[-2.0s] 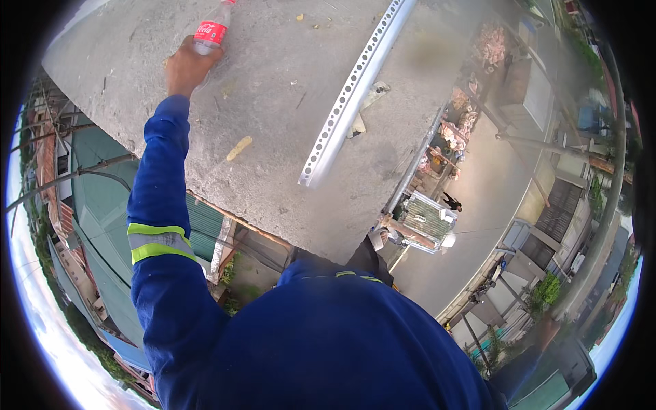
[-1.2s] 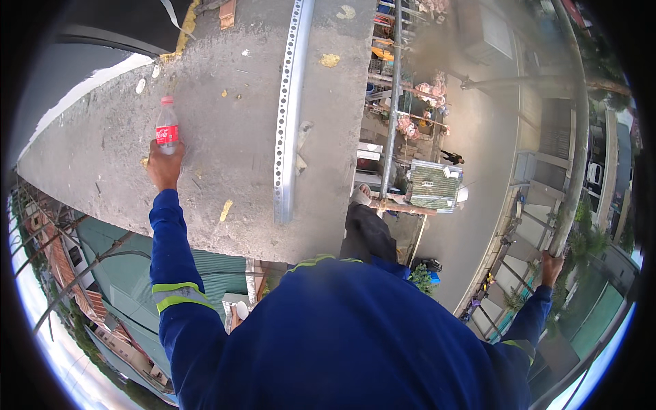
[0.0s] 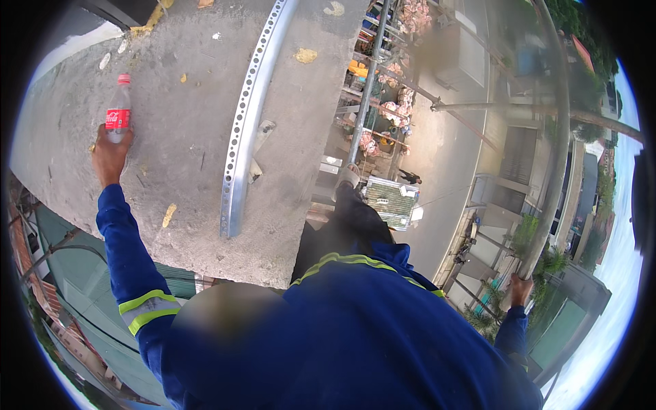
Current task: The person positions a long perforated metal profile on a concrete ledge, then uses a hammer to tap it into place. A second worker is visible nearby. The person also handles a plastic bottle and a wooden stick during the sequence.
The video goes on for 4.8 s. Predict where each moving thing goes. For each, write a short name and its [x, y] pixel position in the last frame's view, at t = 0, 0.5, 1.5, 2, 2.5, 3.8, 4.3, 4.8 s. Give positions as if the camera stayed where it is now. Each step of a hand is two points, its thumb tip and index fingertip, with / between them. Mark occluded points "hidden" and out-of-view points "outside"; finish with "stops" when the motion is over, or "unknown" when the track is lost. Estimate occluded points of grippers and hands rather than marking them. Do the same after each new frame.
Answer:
plastic Coca-Cola bottle: [119, 114] [116, 116] [97, 240] [85, 210] [71, 212] [100, 305] [78, 285] [100, 251]
left hand: [129, 128]/[112, 127] [126, 131]/[108, 129] [105, 264]/[109, 209] [101, 205]/[103, 204] [87, 202]/[83, 208] [95, 293]/[97, 288] [84, 280]/[74, 249] [120, 256]/[106, 230]
right hand: [514, 275]/[517, 273] [527, 258]/[536, 261] [153, 144]/[160, 143] [167, 176]/[133, 180] [149, 202]/[140, 196] [180, 9]/outside [105, 198]/[112, 192] [100, 66]/[109, 66]

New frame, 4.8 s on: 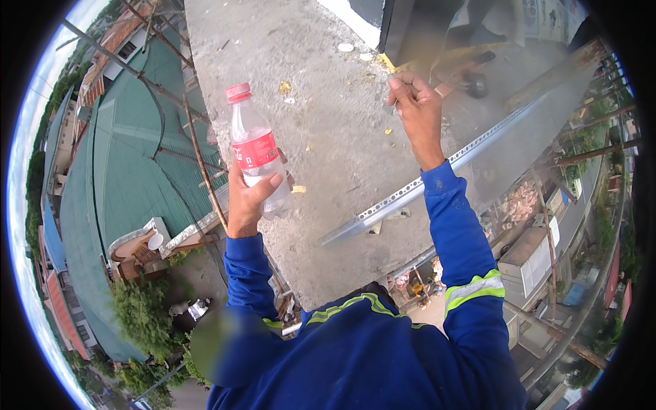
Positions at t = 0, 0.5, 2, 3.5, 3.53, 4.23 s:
plastic Coca-Cola bottle: [256, 152] [279, 126] [326, 157] [274, 131] [274, 128] [263, 132]
thin string with a small nail: hidden [285, 185] hidden [320, 143] [319, 141] [309, 171]
left hand: [277, 177]/[271, 148] [313, 146]/[287, 122] [339, 185]/[320, 131] [283, 138]/[276, 129] [282, 138]/[277, 130] [248, 130]/[268, 129]
right hand: [389, 78]/[387, 82] [326, 147]/[319, 132] [350, 112]/[354, 129] [360, 168]/[360, 172] [361, 168]/[361, 172] [339, 191]/[343, 192]

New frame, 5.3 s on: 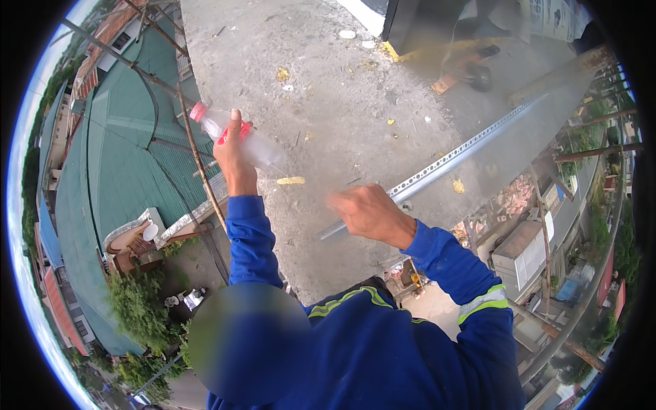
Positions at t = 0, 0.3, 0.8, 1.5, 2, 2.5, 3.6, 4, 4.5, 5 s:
plastic Coca-Cola bottle: [238, 136] [238, 133] [227, 136] [237, 138] [297, 135] [310, 141] [313, 144] [320, 146] [324, 147] [318, 136]
thin string with a small nail: [302, 183] [306, 175] [300, 174] [322, 154] [342, 138] [330, 148] [330, 154] [335, 155] [337, 158] [336, 144]
left hand: [234, 115]/[240, 121] [221, 115]/[230, 117] [218, 117]/[206, 124] [220, 126]/[219, 119] [278, 110]/[296, 109] [288, 115]/[314, 113] [295, 119]/[318, 111] [313, 121]/[323, 111] [320, 117]/[327, 114] [309, 106]/[317, 104]
right hand: [341, 207]/[344, 208] [344, 203]/[348, 204] [353, 191]/[353, 191] [416, 127]/[421, 123] [348, 127]/[345, 124] [330, 139]/[334, 142] [331, 149]/[335, 156] [333, 155]/[338, 159] [336, 160]/[340, 161] [342, 142]/[345, 144]

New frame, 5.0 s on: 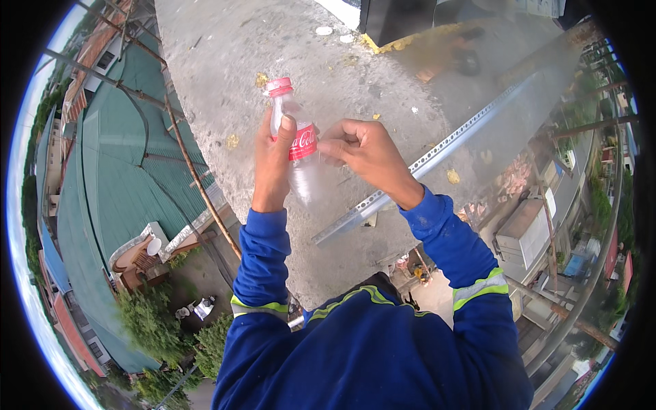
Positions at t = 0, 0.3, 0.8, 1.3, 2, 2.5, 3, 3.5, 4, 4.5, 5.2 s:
plastic Coca-Cola bottle: [298, 141] [303, 142] [277, 125] [279, 142] [281, 132] [278, 140] [278, 136] [273, 134] [266, 131] stops
thin string with a small nail: [318, 148] [322, 149] hidden hidden hidden [312, 139] [313, 138] [304, 134] [298, 132] hidden hidden
left hand: [284, 113]/[295, 108] [297, 115]/[301, 107] [263, 98]/[267, 102] [314, 145]/[275, 112] [313, 128]/[260, 106] [292, 127]/[254, 115] [304, 125]/[262, 109] [291, 122]/[255, 110] [283, 119]/[248, 108] [270, 113]/[253, 107] [286, 120]/[248, 105]
right hand: [323, 145]/[327, 146] [323, 148]/[325, 152] [321, 160]/[335, 158] [353, 118]/[353, 112] [331, 140]/[323, 120] [324, 134]/[313, 128] [320, 141]/[315, 133] [322, 154]/[313, 137] [340, 177]/[316, 144] [343, 189]/[318, 157] [344, 181]/[327, 169]

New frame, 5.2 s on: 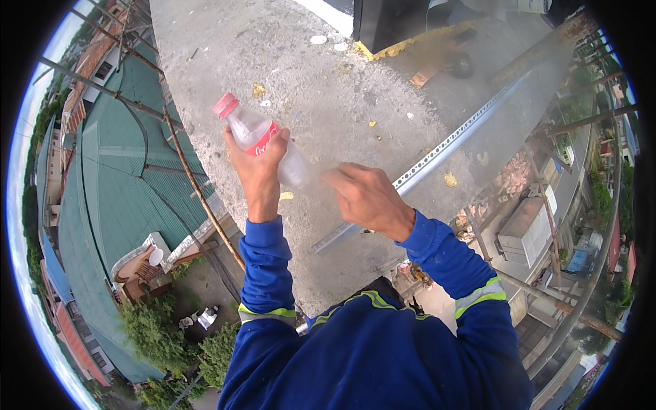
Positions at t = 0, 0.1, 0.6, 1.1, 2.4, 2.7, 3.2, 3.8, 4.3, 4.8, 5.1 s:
plastic Coca-Cola bottle: [262, 139] [262, 138] [262, 137] [257, 135] [277, 137] [282, 137] [282, 132] [279, 132] [261, 132] [259, 129] [255, 121]
left hand: [283, 131]/[246, 117] [285, 133]/[241, 117] [283, 127]/[231, 119] [279, 125]/[228, 119] [314, 134]/[250, 117] [300, 136]/[259, 116] [280, 136]/[264, 115] [297, 129]/[280, 117] [277, 126]/[267, 117] [276, 123]/[255, 114] [270, 112]/[248, 109]
right hand: [342, 189]/[324, 178] [339, 191]/[322, 179] [332, 202]/[322, 193] [342, 199]/[330, 190] [320, 150]/[320, 143] [324, 142]/[323, 143] [319, 142]/[318, 144] [319, 146]/[325, 149] [321, 176]/[326, 174] [327, 189]/[329, 186] [339, 187]/[335, 178]

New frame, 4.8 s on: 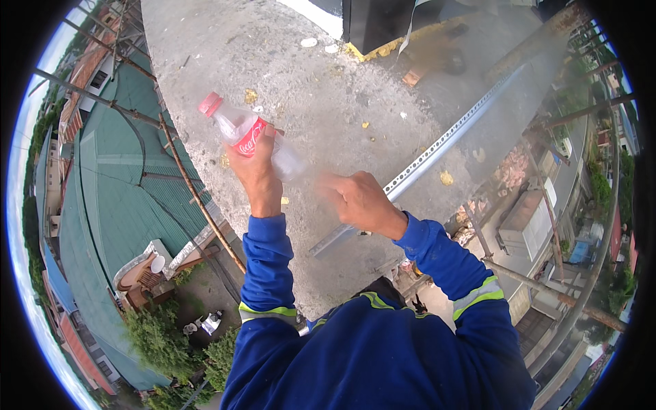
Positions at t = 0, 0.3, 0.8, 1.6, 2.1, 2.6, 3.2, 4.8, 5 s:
plastic Coca-Cola bottle: [250, 136] [247, 128] [187, 127] [281, 87] [314, 75] [320, 56] [310, 72] stops
left hand: [268, 129]/[247, 121] [261, 118]/[240, 115] [202, 115]/[188, 121] [289, 85]/[264, 69] [320, 97]/[291, 65] [326, 68]/[293, 54] [275, 102]/[258, 101] [302, 156]/[283, 131] [362, 213]/[354, 179]
right hand: [321, 193]/[324, 190] [333, 190]/[329, 182] [438, 70]/[441, 66] [560, 303]/[584, 311] [538, 351]/[547, 355] [538, 350]/[548, 354] [538, 348]/[542, 350] stops

